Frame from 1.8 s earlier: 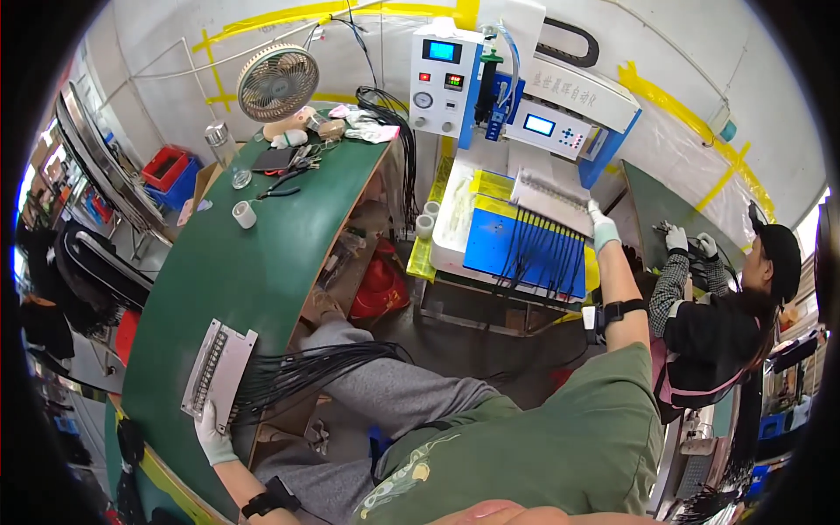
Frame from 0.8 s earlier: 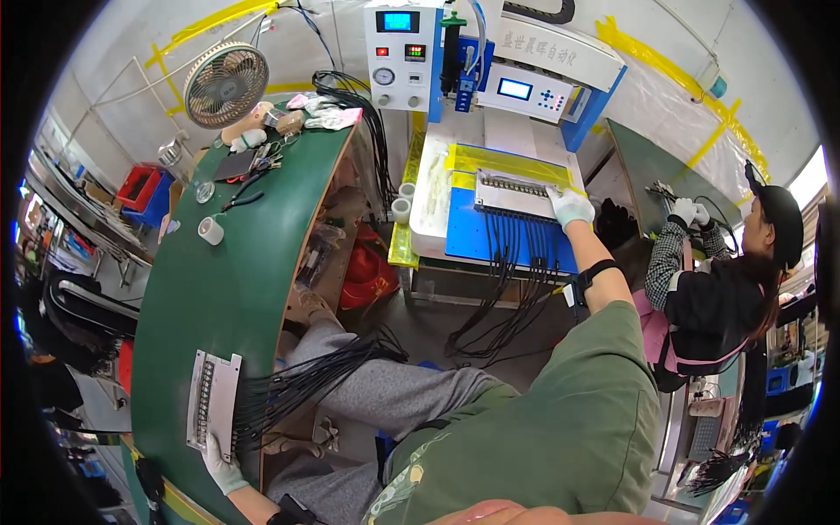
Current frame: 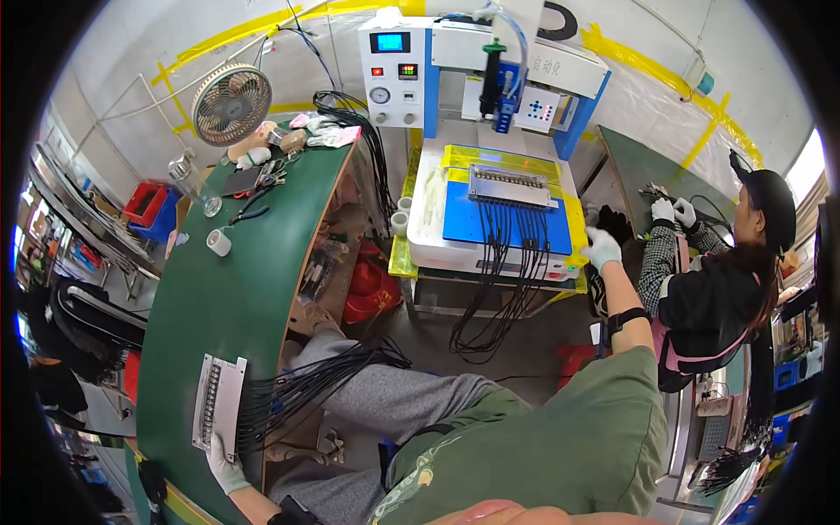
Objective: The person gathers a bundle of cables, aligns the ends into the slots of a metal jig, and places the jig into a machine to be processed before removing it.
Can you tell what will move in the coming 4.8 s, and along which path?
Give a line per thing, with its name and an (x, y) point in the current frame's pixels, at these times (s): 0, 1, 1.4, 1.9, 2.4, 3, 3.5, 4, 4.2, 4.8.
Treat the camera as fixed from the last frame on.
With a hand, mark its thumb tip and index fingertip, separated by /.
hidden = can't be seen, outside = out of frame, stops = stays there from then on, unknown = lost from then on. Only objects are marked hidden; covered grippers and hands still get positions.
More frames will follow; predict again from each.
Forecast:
metal slotted jig with hinged lid: (219, 406) (221, 407) (225, 404) (229, 405) (230, 406) (232, 399) (233, 417) (239, 420) (238, 423) (244, 427)
bundle of black cables: (315, 381) (310, 381) (308, 379) (288, 387) (288, 387) (288, 387) (288, 387) (267, 420) (256, 431) (268, 417)
left hand: (210, 436)/(208, 421) (208, 434)/(209, 422) (229, 446)/(217, 439) (245, 450)/(218, 444) (242, 451)/(218, 446) (213, 505)/(193, 493) (240, 516)/(220, 518) (266, 448)/(226, 438) (263, 446)/(224, 434) (267, 442)/(234, 430)
right hand: (579, 247)/(581, 229) (485, 190)/(499, 188) (324, 298)/(326, 293) (240, 357)/(251, 356) (237, 360)/(252, 353) (242, 474)/(224, 460) (316, 334)/(314, 330) (297, 415)/(288, 416) (279, 423)/(282, 429) (292, 417)/(297, 427)

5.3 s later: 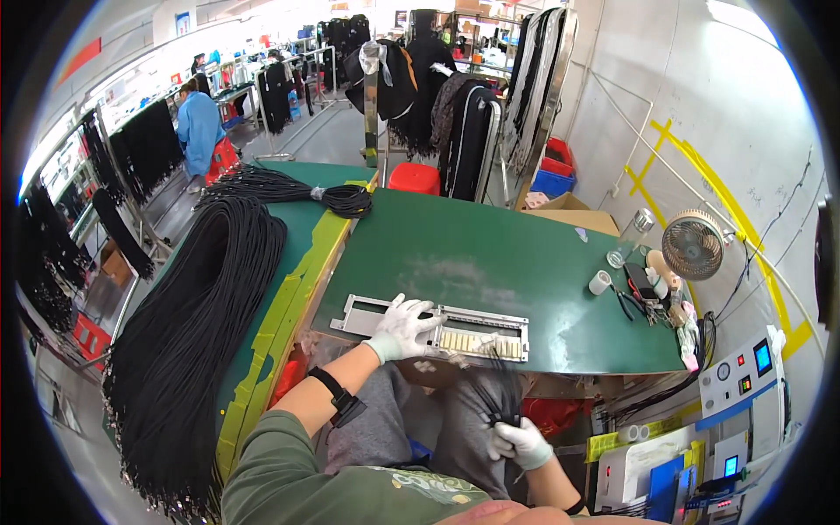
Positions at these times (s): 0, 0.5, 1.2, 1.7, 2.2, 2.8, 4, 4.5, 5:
metal slotted jig with hinged lid: (453, 331) (447, 334) (447, 334) (438, 333) (447, 353) (454, 346) stops
bundle of black cables: (501, 404) (502, 394) (482, 258) (481, 244) (473, 245) stops
left hand: (435, 354)/(442, 317) (515, 370)/(540, 377) (341, 229)/(359, 230) (383, 242)/(384, 254) (377, 360)/(379, 355) (240, 227)/(229, 231) (218, 219)/(222, 223) (237, 221)/(230, 224) (215, 214)/(213, 221)
right hand: (500, 421)/(484, 428) (490, 440)/(493, 431) (557, 254)/(557, 240) (490, 343)/(497, 308) (494, 320)/(495, 314) (516, 305)/(516, 299) (519, 304)/(518, 300) (518, 306)/(517, 301) (527, 296)/(525, 293)

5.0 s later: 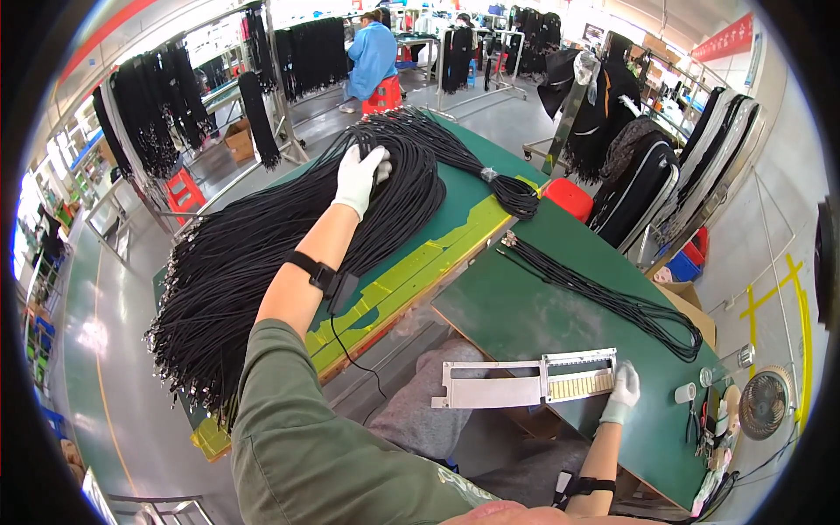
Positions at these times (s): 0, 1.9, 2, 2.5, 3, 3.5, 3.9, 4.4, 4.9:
bundle of black cables: (361, 177) (435, 304) (466, 321) (615, 417) (642, 431) (642, 432) (636, 427) stops
left hand: (388, 146)/(381, 151) (263, 179)/(269, 177) (286, 199)/(297, 194) (556, 368)/(554, 359) (591, 388)/(607, 373) (522, 364)/(537, 333) (510, 384)/(514, 345) (525, 368)/(538, 324) (529, 359)/(544, 325)
right hand: (626, 371)/(626, 367) (669, 394)/(657, 401) (659, 396)/(649, 404) (696, 425)/(707, 422) (590, 394)/(597, 386) (605, 386)/(613, 378) (593, 390)/(605, 376) (569, 390)/(574, 377) (569, 382)/(574, 376)

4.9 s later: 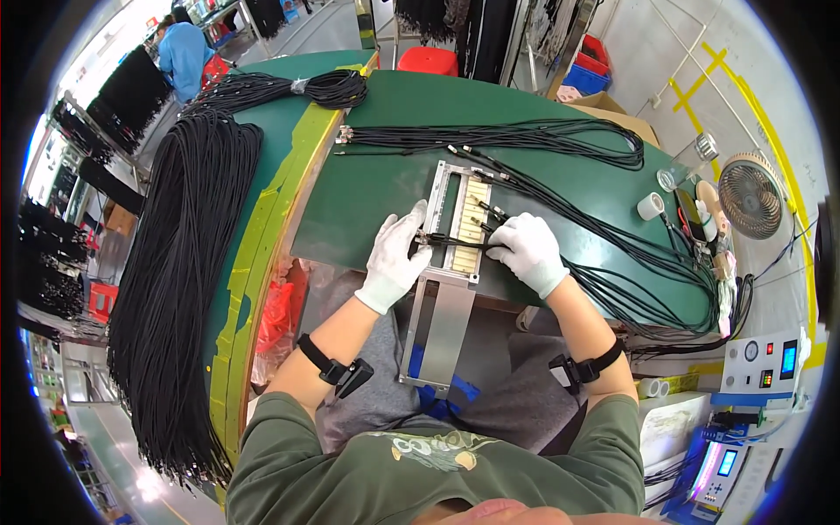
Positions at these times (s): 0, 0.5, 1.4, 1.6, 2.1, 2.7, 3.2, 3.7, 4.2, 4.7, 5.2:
bundle of black cables: (597, 269) (610, 275) (587, 276) (589, 278) (591, 277) (600, 268) (573, 265) (576, 261) (563, 257) (566, 253) (567, 248)
left hand: (429, 252)/(424, 206) (433, 258)/(427, 249) (416, 250)/(413, 243) (416, 251)/(414, 242) (455, 282)/(456, 261) (442, 255)/(434, 244) (454, 271)/(444, 266) (454, 268)/(445, 268) (457, 261)/(451, 257) (458, 257)/(451, 258) (456, 254)/(446, 252)
right hand: (494, 253)/(497, 243) (505, 263)/(507, 257) (489, 264)/(493, 261) (493, 265)/(498, 264) (490, 275)/(493, 270) (509, 235)/(513, 229) (463, 279)/(467, 267) (461, 277)/(466, 264) (466, 276)/(467, 262) (469, 268)/(471, 258) (480, 267)/(481, 256)

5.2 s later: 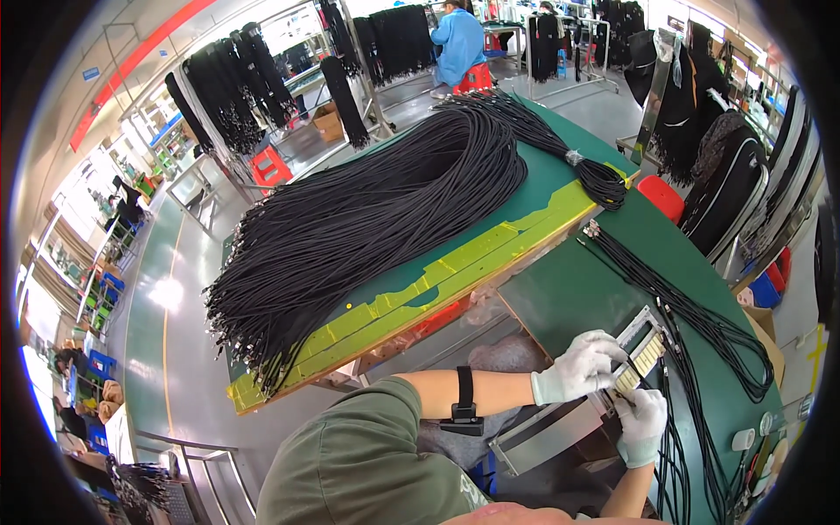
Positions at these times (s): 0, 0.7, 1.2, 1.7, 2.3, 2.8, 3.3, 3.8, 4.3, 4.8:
bundle of black cables: (680, 433) (682, 441) (681, 453) (680, 454) (679, 460) (681, 460) (683, 448) (683, 408) (679, 442) (682, 463)
left hand: (609, 384)/(604, 377) (606, 372)/(602, 366) (596, 357)/(601, 349) (597, 364)/(601, 356) (597, 398)/(605, 386) (604, 355)/(602, 348) (608, 376)/(608, 357) (617, 388)/(610, 376) (622, 376)/(614, 365) (602, 353)/(602, 346)
right hand: (615, 405)/(621, 398) (629, 410)/(634, 403) (627, 404)/(630, 399) (625, 407)/(627, 403) (644, 391)/(649, 389) (646, 392)/(650, 389) (638, 404)/(642, 400) (621, 394)/(628, 386) (633, 408)/(641, 400) (631, 399)/(634, 399)

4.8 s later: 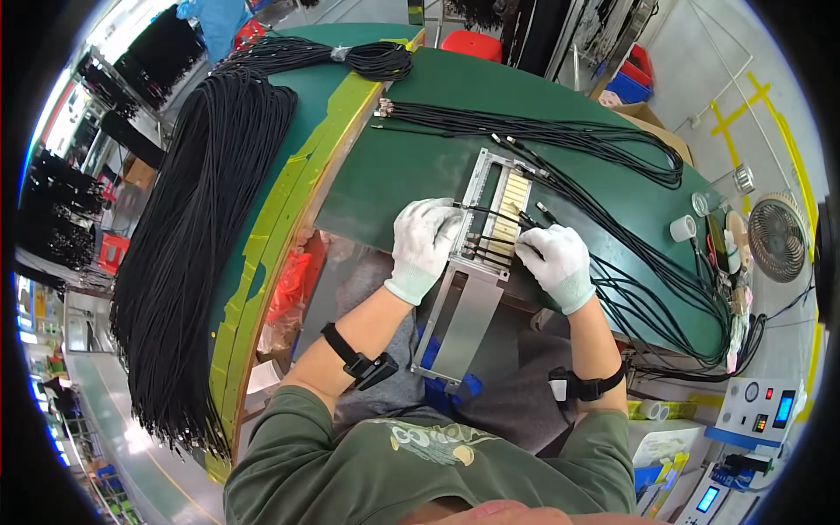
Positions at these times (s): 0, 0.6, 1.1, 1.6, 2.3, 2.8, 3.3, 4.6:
bundle of black cables: (623, 282) (627, 280) (628, 281) (600, 253) (624, 280) (619, 277) (623, 269) (632, 286)
left hand: (456, 221)/(453, 214) (490, 261)/(493, 246) (504, 236)/(492, 227) (491, 236)/(486, 231) (464, 220)/(459, 215) (486, 255)/(487, 236) (474, 211)/(460, 209) (488, 227)/(482, 217)
right hand: (520, 248)/(523, 246) (541, 224)/(549, 221) (537, 237)/(537, 231) (509, 245)/(515, 232) (522, 241)/(526, 237) (517, 238)/(520, 230) (538, 231)/(543, 224) (537, 241)/(537, 232)

